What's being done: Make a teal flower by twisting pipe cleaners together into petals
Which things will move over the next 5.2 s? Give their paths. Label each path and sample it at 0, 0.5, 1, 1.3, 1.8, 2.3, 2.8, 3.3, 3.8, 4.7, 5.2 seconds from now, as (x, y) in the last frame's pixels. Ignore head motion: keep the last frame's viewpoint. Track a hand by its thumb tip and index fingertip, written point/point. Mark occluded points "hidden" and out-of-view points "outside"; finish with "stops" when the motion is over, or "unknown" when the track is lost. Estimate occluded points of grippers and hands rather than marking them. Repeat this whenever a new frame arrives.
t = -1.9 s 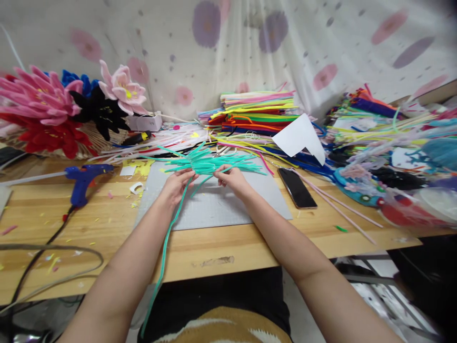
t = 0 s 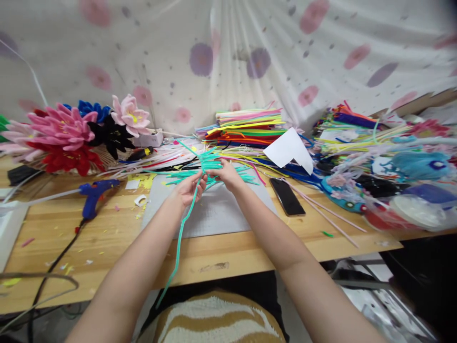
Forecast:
teal pipe cleaner flower with long stem: (204, 166) (203, 163) (204, 169) (201, 174) (197, 178) (193, 177) (194, 177) (197, 179) (197, 180) (198, 180) (193, 177)
left hand: (201, 172)/(205, 173) (201, 170)/(202, 170) (205, 175)/(200, 176) (204, 180)/(200, 181) (198, 188)/(199, 185) (191, 181)/(190, 180) (198, 181)/(193, 181) (201, 183)/(196, 184) (205, 184)/(201, 184) (205, 184)/(200, 186) (200, 180)/(192, 182)
right hand: (205, 171)/(211, 162) (204, 168)/(215, 159) (205, 173)/(216, 165) (204, 178)/(205, 162) (193, 187)/(190, 160) (193, 188)/(188, 175) (204, 175)/(205, 174) (207, 176)/(213, 173) (209, 176)/(219, 173) (212, 179)/(212, 182) (214, 182)/(211, 181)

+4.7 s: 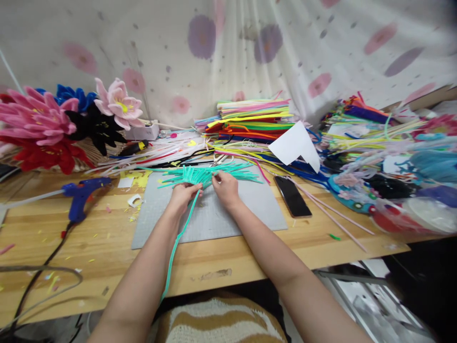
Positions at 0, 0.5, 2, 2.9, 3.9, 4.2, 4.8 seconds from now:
left hand: (205, 184)/(200, 185) (200, 179)/(191, 180) (207, 181)/(204, 183) (203, 178)/(200, 184) (206, 183)/(196, 188) stops
right hand: (213, 177)/(213, 181) (215, 182)/(212, 180) (209, 176)/(211, 184) (204, 173)/(206, 171) (215, 193)/(213, 191) (216, 191)/(213, 191) (213, 187)/(215, 186)

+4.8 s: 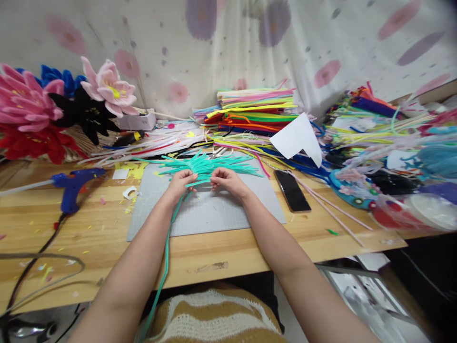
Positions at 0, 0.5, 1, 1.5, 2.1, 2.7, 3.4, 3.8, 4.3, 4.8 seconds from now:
left hand: (202, 175)/(192, 180) (202, 174)/(193, 179) (200, 172)/(191, 177) (200, 173)/(193, 177) (196, 177)/(202, 171) (202, 171)/(200, 174) (202, 169)/(197, 171) (207, 173)/(201, 172) (204, 174)/(201, 174) (204, 175)/(202, 176)
right hand: (210, 180)/(213, 179) (210, 176)/(214, 171) (208, 176)/(210, 179) (212, 168)/(211, 176) (212, 171)/(215, 173) (207, 178)/(209, 178) (208, 177)/(213, 172) (213, 171)/(219, 170) (216, 173)/(219, 169) (219, 172)/(221, 169)

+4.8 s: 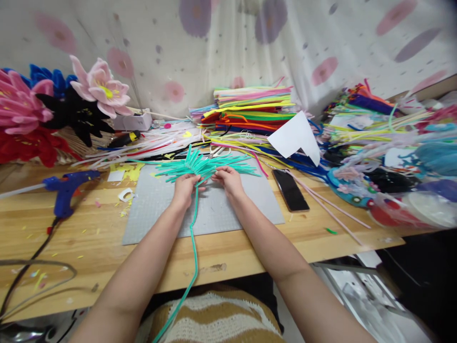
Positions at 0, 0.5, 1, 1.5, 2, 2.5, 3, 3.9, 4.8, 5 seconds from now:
teal pipe cleaner flower with long stem: (195, 170) (194, 168) (193, 168) (193, 168) (196, 167) (201, 168) (203, 168) stops
right hand: (216, 172)/(218, 170) (212, 172)/(213, 169) (210, 173)/(212, 172) (211, 172)/(212, 174) (215, 168)/(213, 169) (210, 174)/(214, 174) (204, 176)/(207, 176) stops

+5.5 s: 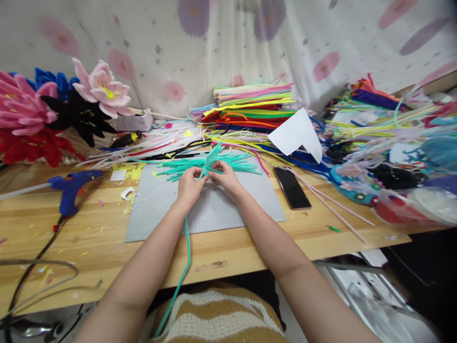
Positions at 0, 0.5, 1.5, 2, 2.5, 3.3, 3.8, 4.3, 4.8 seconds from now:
left hand: (209, 177)/(205, 174) (204, 168)/(204, 175) (205, 174)/(204, 172) (210, 173)/(200, 172) stops

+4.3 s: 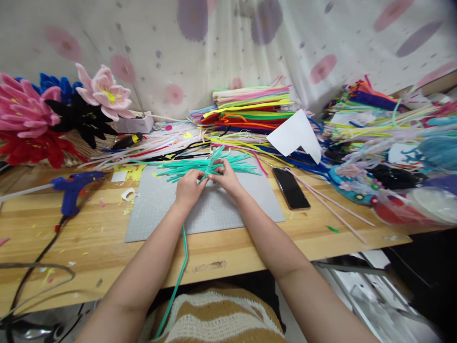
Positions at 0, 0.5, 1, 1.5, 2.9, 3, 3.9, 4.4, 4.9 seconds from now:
teal pipe cleaner flower with long stem: (209, 169) (206, 168) (207, 168) (205, 168) (205, 168) (204, 168) (206, 169) (205, 167) (196, 168)
left hand: (208, 178)/(206, 179) (209, 175)/(203, 181) (206, 171)/(204, 178) (203, 178)/(205, 178) (209, 175)/(206, 179) (209, 175)/(205, 180) (203, 179)/(203, 178) (204, 178)/(203, 178) (200, 176)/(192, 181)
right hand: (207, 176)/(215, 165) (206, 180)/(211, 167) (206, 178)/(214, 165) (205, 179)/(212, 165) (207, 177)/(210, 164) (207, 177)/(209, 165) (206, 174)/(213, 165) (206, 173)/(213, 163) (200, 175)/(203, 169)

